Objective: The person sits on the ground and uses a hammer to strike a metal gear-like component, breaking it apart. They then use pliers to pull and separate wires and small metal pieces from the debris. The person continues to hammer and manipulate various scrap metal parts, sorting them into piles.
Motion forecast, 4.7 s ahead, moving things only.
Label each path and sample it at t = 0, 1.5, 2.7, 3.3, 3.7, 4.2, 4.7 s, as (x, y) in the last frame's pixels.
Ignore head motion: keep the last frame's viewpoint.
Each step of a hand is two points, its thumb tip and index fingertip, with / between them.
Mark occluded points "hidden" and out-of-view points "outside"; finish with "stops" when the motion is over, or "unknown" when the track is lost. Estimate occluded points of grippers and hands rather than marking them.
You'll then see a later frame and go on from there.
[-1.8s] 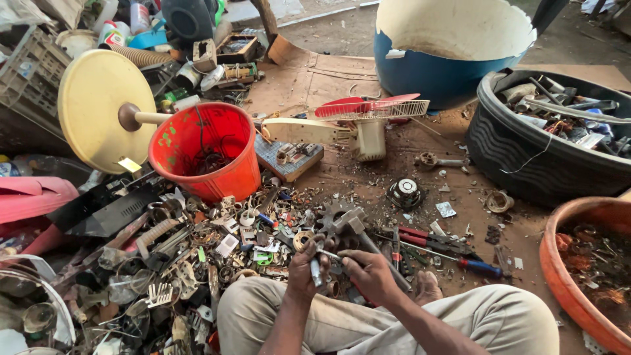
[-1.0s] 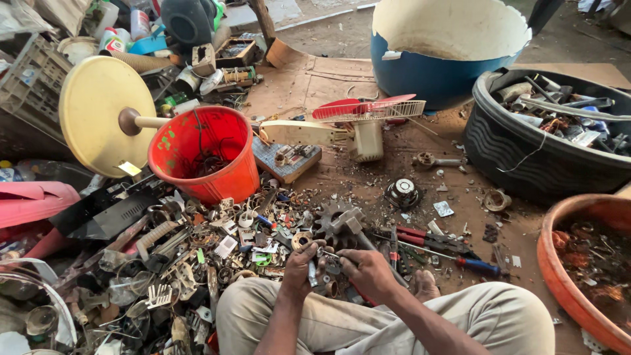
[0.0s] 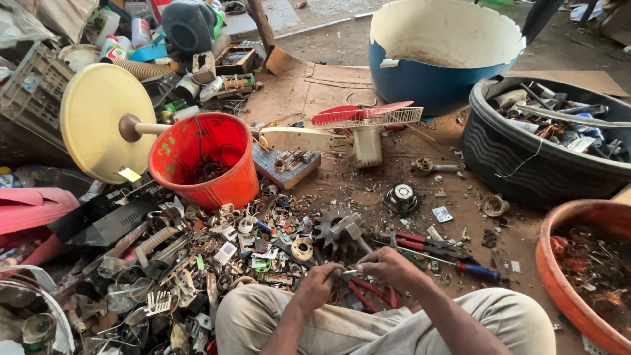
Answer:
small green-handled screwdriver: (357, 271) (349, 245) hidden hidden hidden (494, 186) hidden
steel hammer: (358, 240) (358, 240) (376, 246) (366, 245) stops
left hand: (340, 269)/(345, 272) (300, 252)/(297, 248) (343, 206)/(349, 218) (321, 228)/(310, 219) (324, 231)/(316, 222) (329, 234)/(323, 227) (329, 235)/(322, 229)
right hand: (359, 268)/(356, 270) (355, 255)/(353, 249) (391, 296)/(389, 297) (423, 252)/(427, 249) (439, 218)/(445, 219) (482, 185)/(482, 190) (497, 210)/(500, 199)

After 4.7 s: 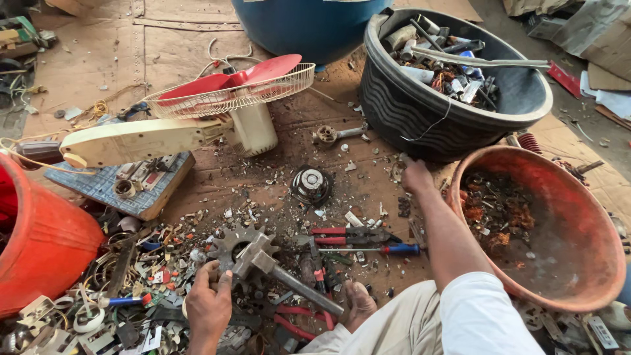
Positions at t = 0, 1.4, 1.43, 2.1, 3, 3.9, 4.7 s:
small green-handled screwdriver: hidden (472, 152) (477, 158) (363, 173) (442, 182) (469, 211) (331, 284)
left hand: (228, 273)/(216, 264) (234, 269)/(223, 260) (234, 268)/(224, 259) (229, 271)/(220, 263) (237, 264)/(227, 254) (242, 268)/(231, 258) (291, 314)/(293, 300)
right hand: (403, 169)/(403, 155) (475, 157)/(476, 148) (479, 163)/(484, 152) (363, 174)/(363, 170) (423, 204)/(409, 179) (440, 217)/(441, 208) (313, 301)/(309, 282)

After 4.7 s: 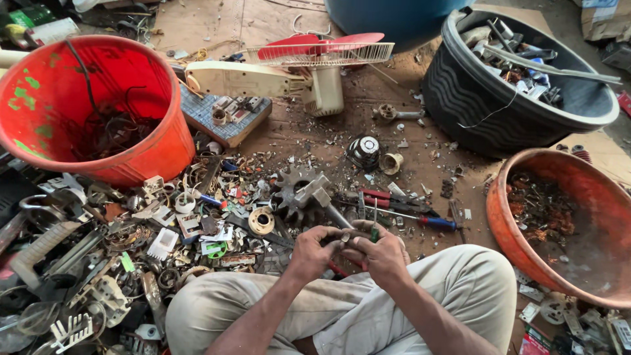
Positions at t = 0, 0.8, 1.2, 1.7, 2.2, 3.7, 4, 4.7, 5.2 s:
small green-handled screwdriver: (375, 229) (365, 230) (364, 230) (363, 231) (357, 230) (550, 170) (544, 164) hidden hidden
cream plastic bulb holder: (390, 163) (390, 163) (390, 163) (390, 163) (390, 163) (390, 163) (390, 163) (385, 159) (360, 191)
left hand: (338, 242)/(341, 232) (336, 236)/(340, 239) (333, 237)/(339, 242) (335, 234)/(339, 242) (334, 233)/(338, 239) (325, 217)/(328, 220) (318, 213)/(322, 216) (306, 202)/(308, 205) (324, 206)/(320, 196)
right hand: (357, 238)/(355, 224) (349, 235)/(346, 233) (350, 234)/(344, 236) (348, 236)/(342, 236) (345, 238)/(342, 239) (547, 172)/(549, 167) (528, 165)/(526, 165) (395, 162)/(396, 160) (367, 192)/(369, 190)

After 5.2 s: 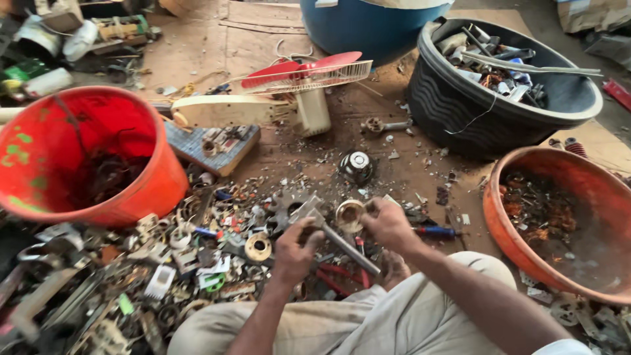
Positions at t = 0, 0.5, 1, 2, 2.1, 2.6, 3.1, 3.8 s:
cream plastic bulb holder: (352, 215) (315, 240) (310, 251) (630, 338) outside hidden hidden hidden
left hand: (318, 233)/(314, 222) (303, 241)/(304, 228) (308, 241)/(303, 233) (274, 228)/(264, 220) (273, 226)/(264, 220) (295, 263)/(283, 252) (323, 344)/(313, 317) outside/(345, 338)
right hand: (361, 214)/(364, 212) (318, 267)/(322, 256) (317, 239)/(316, 258) (605, 335)/outside outside outside (580, 302)/(592, 291) (551, 270)/(552, 261)

